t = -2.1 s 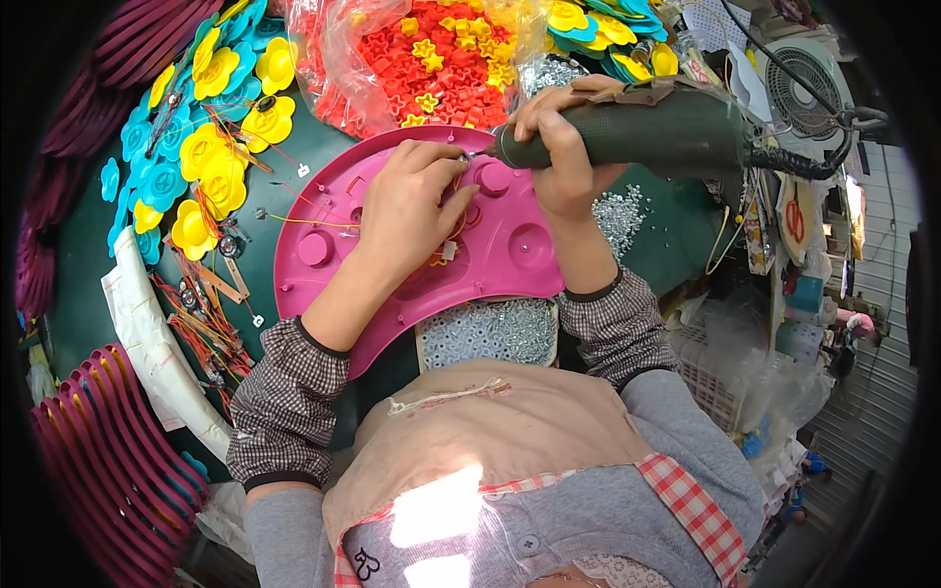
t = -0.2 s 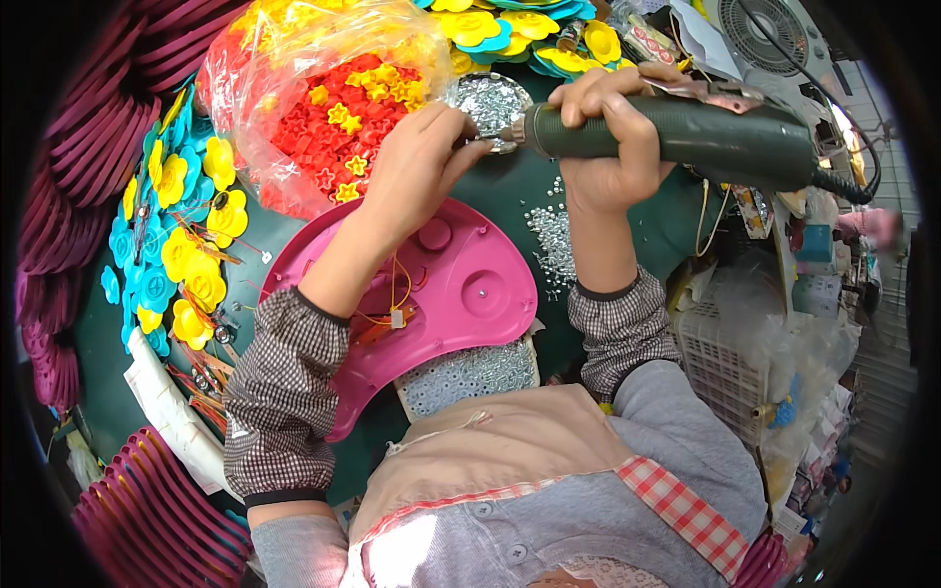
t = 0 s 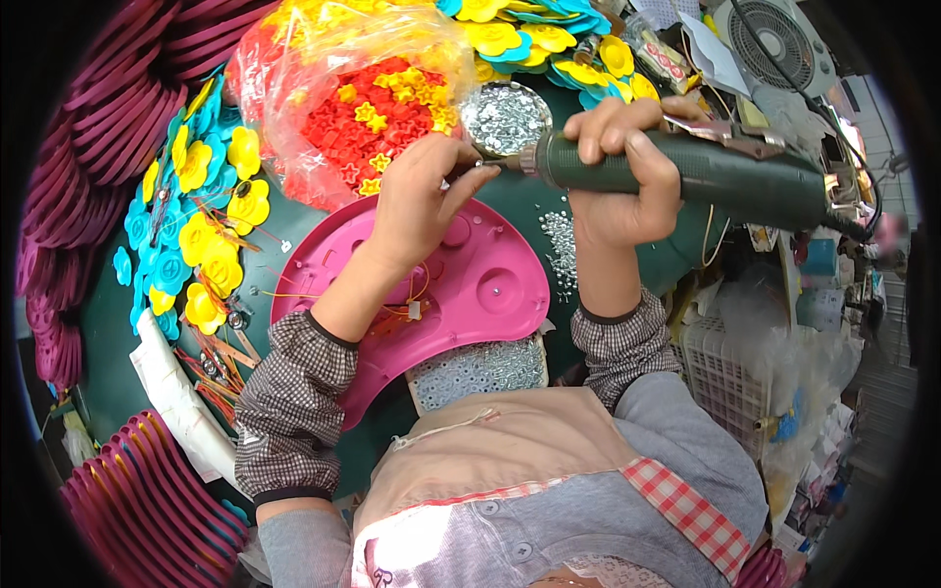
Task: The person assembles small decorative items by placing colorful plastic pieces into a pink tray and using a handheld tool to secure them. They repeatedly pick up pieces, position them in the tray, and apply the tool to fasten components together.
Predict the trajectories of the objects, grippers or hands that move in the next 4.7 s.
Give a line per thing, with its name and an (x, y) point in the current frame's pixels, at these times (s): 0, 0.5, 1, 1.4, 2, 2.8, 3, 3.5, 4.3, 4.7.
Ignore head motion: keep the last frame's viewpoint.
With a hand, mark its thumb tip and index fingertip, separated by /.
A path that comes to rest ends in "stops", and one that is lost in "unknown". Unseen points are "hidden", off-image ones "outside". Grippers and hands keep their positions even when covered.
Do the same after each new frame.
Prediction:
dark green electric screwdriver: (679, 171) (561, 165) (504, 154) (477, 145) (525, 124) (585, 156) stops
small circuit board with wires: (397, 316) (397, 316) (397, 316) (397, 316) (397, 316) (381, 325) (377, 327) (405, 312) stops
left hand: (488, 176)/(467, 165) (422, 237)/(392, 219) (425, 241)/(397, 225) (431, 246)/(399, 223) (373, 260)/(363, 222) (356, 329)/(357, 308) (359, 338)/(354, 321) (355, 356)/(351, 348) (350, 282)/(342, 277) (348, 299)/(345, 282)
right hand: (637, 140)/(666, 89) (482, 161)/(506, 100) (430, 169)/(444, 116) (401, 171)/(410, 125) (430, 148)/(448, 92) (362, 352)/(368, 324) (374, 329)/(371, 318) (450, 251)/(438, 240) (379, 240)/(367, 240) (367, 249)/(360, 247)

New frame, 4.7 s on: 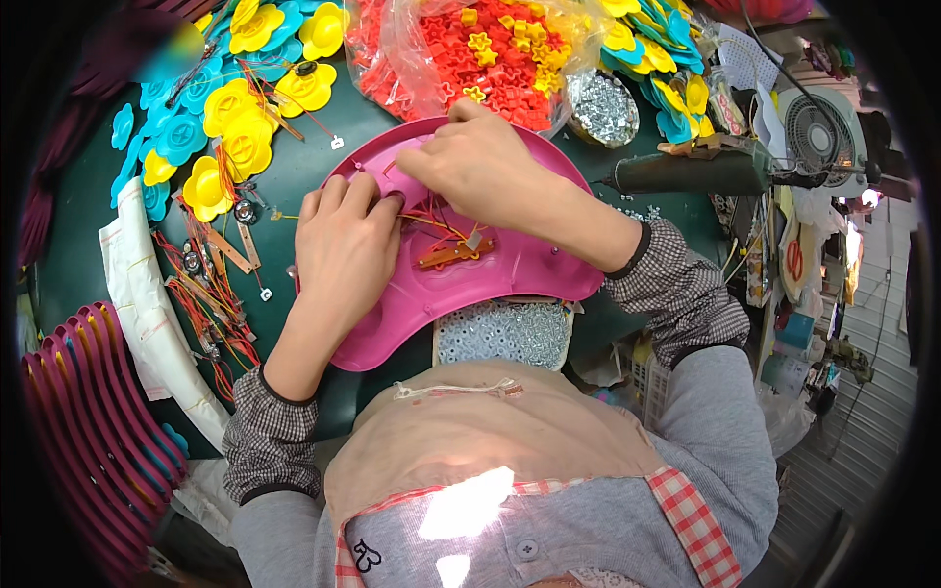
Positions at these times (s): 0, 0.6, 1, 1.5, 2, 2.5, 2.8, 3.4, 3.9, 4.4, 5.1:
yellow plastic flower: (207, 188) (207, 188) (207, 188) (207, 188) (207, 188) (207, 188) (207, 188) (207, 188) (207, 188) (207, 188) (220, 211)
left hand: (392, 221)/(395, 201) (396, 215)/(398, 199) (417, 213)/(410, 210) (420, 220)/(413, 214) (415, 212)/(427, 181) (438, 298)/(452, 275) (410, 331)/(412, 312) (391, 340)/(391, 333) unknown
right hand: (432, 174)/(426, 170) (449, 187)/(440, 174) (463, 183)/(460, 172) (464, 187)/(449, 171) (518, 196)/(510, 186) (504, 191)/(504, 185) (500, 210)/(486, 189) (596, 213)/(596, 195) (566, 187)/(556, 177) (490, 188)/(477, 174) (312, 46)/(296, 20)

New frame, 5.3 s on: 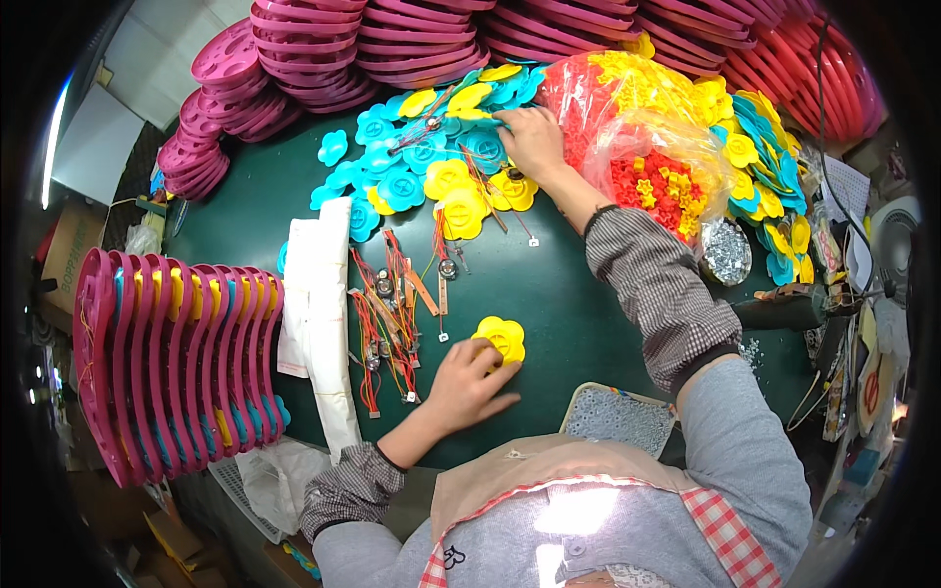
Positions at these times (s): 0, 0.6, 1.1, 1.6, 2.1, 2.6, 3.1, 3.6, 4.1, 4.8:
yellow plastic flower: (498, 341) (496, 372) stops
blue plastic flower: (503, 119) (634, 334) (626, 324) (620, 322) (606, 339) (606, 339) (606, 339) hidden hidden hidden
stack of pink crescent trays: (307, 26) (307, 26) (308, 4) (284, 37) (320, 152) (321, 190) (318, 205) stops
pink crescent tray with star holes: hidden outside outside outside (325, 4) (431, 84) (424, 130) (553, 367) (614, 312) (570, 298)
left hand: (508, 388)/(513, 361) (431, 204)/(420, 183) (306, 27)/(264, 61) (298, 86)/(262, 101) (346, 215)/(325, 209) (321, 242)/(328, 213) (431, 258)/(396, 231) (437, 277)/(449, 231) (347, 316)/(368, 262) (428, 332)/(402, 298)
right hand: (502, 132)/(498, 108) (646, 329)/(639, 319) (634, 330)/(637, 302) (627, 324)/(640, 291) (568, 301)/(585, 233) (507, 132)/(506, 133) (484, 234)/(472, 223) (687, 268)/(651, 243) (651, 291)/(641, 257) (631, 313)/(646, 264)

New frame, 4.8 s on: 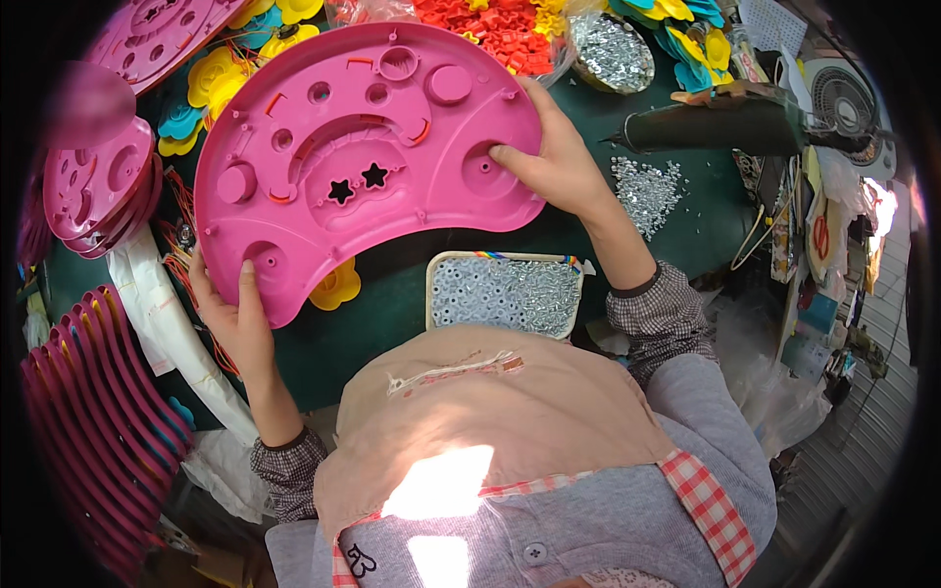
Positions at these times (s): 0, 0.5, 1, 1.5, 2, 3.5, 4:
pink crescent tray with star holes: (357, 154) (349, 137) (339, 133) (371, 154) (408, 171) (422, 164) (422, 164)
left hand: (244, 261)/(207, 236) (231, 237)/(201, 211) (215, 241)/(183, 216) (257, 248)/(215, 218) (307, 270)/(259, 238) (395, 211)/(401, 194) (409, 220)/(412, 199)
right hand: (489, 149)/(499, 82) (476, 142)/(488, 81) (476, 130)/(486, 63) (505, 142)/(510, 81) (535, 161)/(536, 96) (437, 190)/(439, 171) (450, 181)/(452, 165)

